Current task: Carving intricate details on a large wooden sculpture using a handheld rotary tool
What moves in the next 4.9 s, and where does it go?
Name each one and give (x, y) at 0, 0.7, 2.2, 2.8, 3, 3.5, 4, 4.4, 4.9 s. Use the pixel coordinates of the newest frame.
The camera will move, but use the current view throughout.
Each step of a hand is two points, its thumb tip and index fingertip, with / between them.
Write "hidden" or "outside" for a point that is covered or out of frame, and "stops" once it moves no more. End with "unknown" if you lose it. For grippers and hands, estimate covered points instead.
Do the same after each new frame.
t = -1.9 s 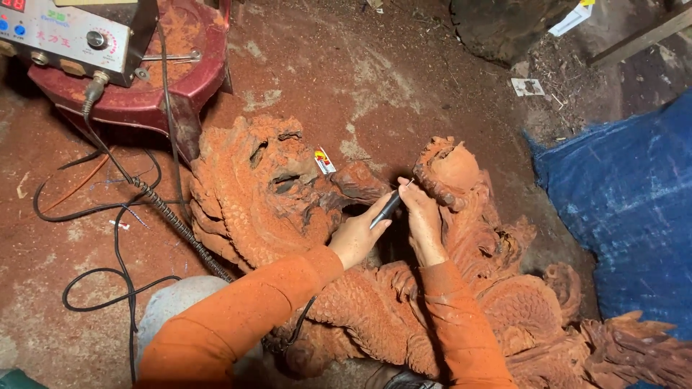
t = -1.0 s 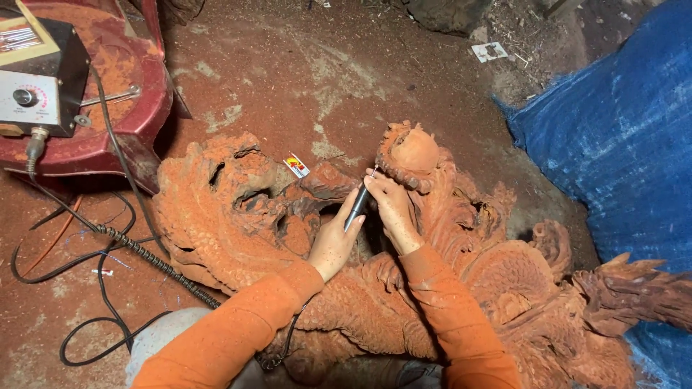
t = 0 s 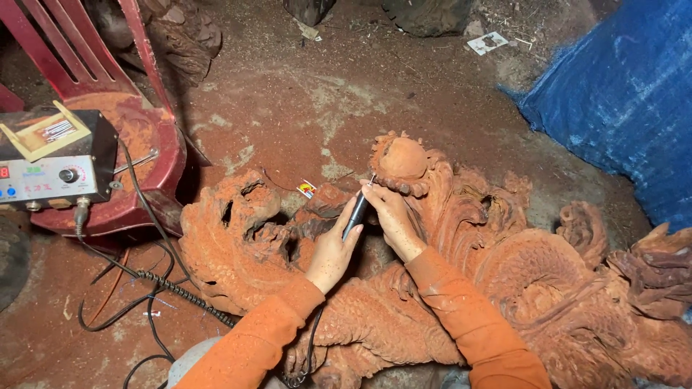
black handheld rotary tool: (355, 214) (350, 209) (347, 219) (348, 215) (347, 212) (344, 214) (341, 215) (340, 228) (344, 272)
left hand: (362, 224)/(355, 196) (358, 219)/(353, 192) (349, 230)/(349, 206) (350, 230)/(353, 200) (349, 229)/(351, 199) (346, 232)/(348, 202) (343, 234)/(345, 201) (340, 242)/(340, 214) (347, 280)/(355, 246)
right hand: (364, 185)/(358, 191) (362, 180)/(356, 185) (365, 196)/(354, 203) (369, 190)/(357, 194) (367, 188)/(356, 193) (365, 191)/(355, 194) (361, 190)/(351, 193) (355, 202)/(346, 205) (365, 227)/(348, 245)

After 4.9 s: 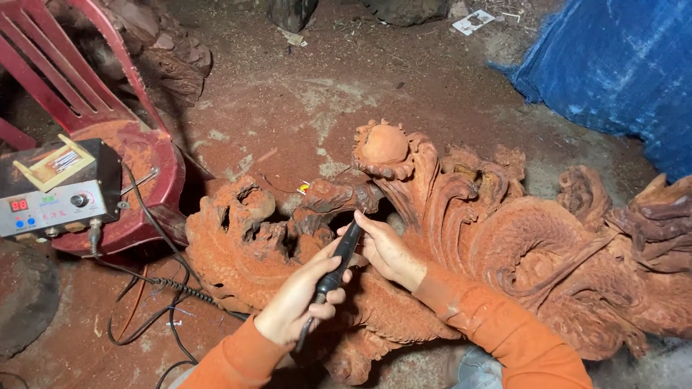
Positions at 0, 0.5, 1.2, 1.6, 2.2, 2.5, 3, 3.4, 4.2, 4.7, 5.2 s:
black handheld rotary tool: (341, 257) (371, 227) (370, 210) (369, 210) (359, 214) (361, 214) (355, 215) (354, 215) (365, 218) (363, 213) (361, 213)
left hand: (340, 263)/(348, 231) (374, 239)/(369, 218) (368, 221)/(369, 198) (369, 221)/(368, 199) (357, 224)/(358, 200) (358, 224)/(359, 201) (353, 227)/(354, 202) (354, 226)/(356, 201) (363, 236)/(365, 206) (359, 231)/(361, 204) (356, 231)/(359, 204)
right hand: (359, 213)/(344, 233) (391, 194)/(371, 205) (392, 187)/(374, 189) (389, 184)/(372, 186) (381, 185)/(367, 186) (382, 187)/(366, 187) (376, 186)/(364, 186) (378, 186)/(365, 185) (386, 189)/(372, 187) stops

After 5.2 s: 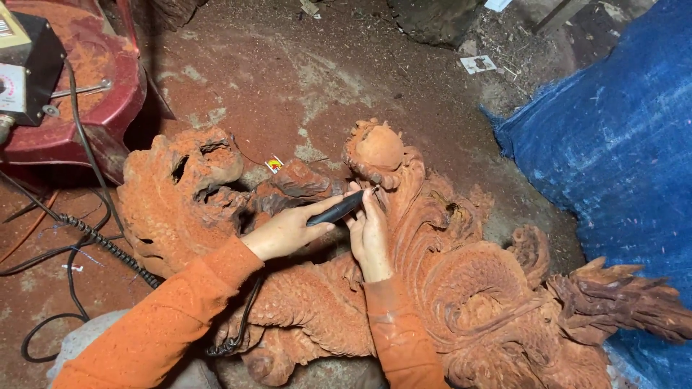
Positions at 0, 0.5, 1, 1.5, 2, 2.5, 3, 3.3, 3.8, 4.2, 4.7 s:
black handheld rotary tool: (337, 209) (344, 212) (347, 212) stops
left hand: (329, 226)/(338, 199) (336, 228)/(345, 201) (345, 229)/(349, 202) stops
right hand: (370, 190)/(356, 183) (376, 189)/(360, 184) (379, 191)/(358, 193) (383, 192)/(365, 189) (376, 189)/(366, 183) (381, 190)/(363, 182) (382, 191)/(365, 185) (380, 190)/(360, 187) (377, 196)/(357, 198) stops

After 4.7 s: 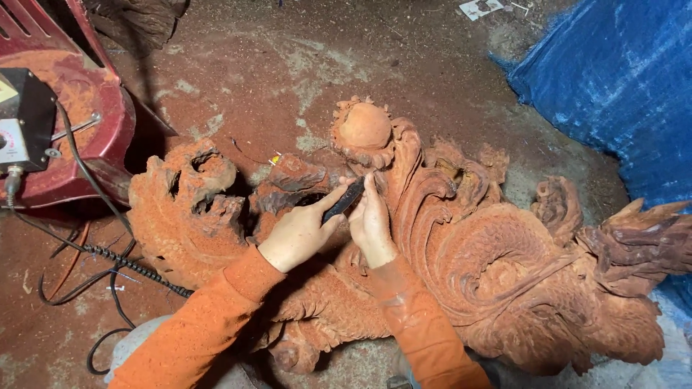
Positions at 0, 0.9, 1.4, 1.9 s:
black handheld rotary tool: (344, 201) (358, 217) (352, 216) (349, 215)
left hand: (339, 220)/(343, 189) (351, 236)/(356, 202) (345, 236)/(352, 200) (341, 238)/(350, 199)
right hand: (376, 175)/(352, 181) (389, 191)/(365, 189) (382, 186)/(358, 180) (378, 188)/(354, 186)

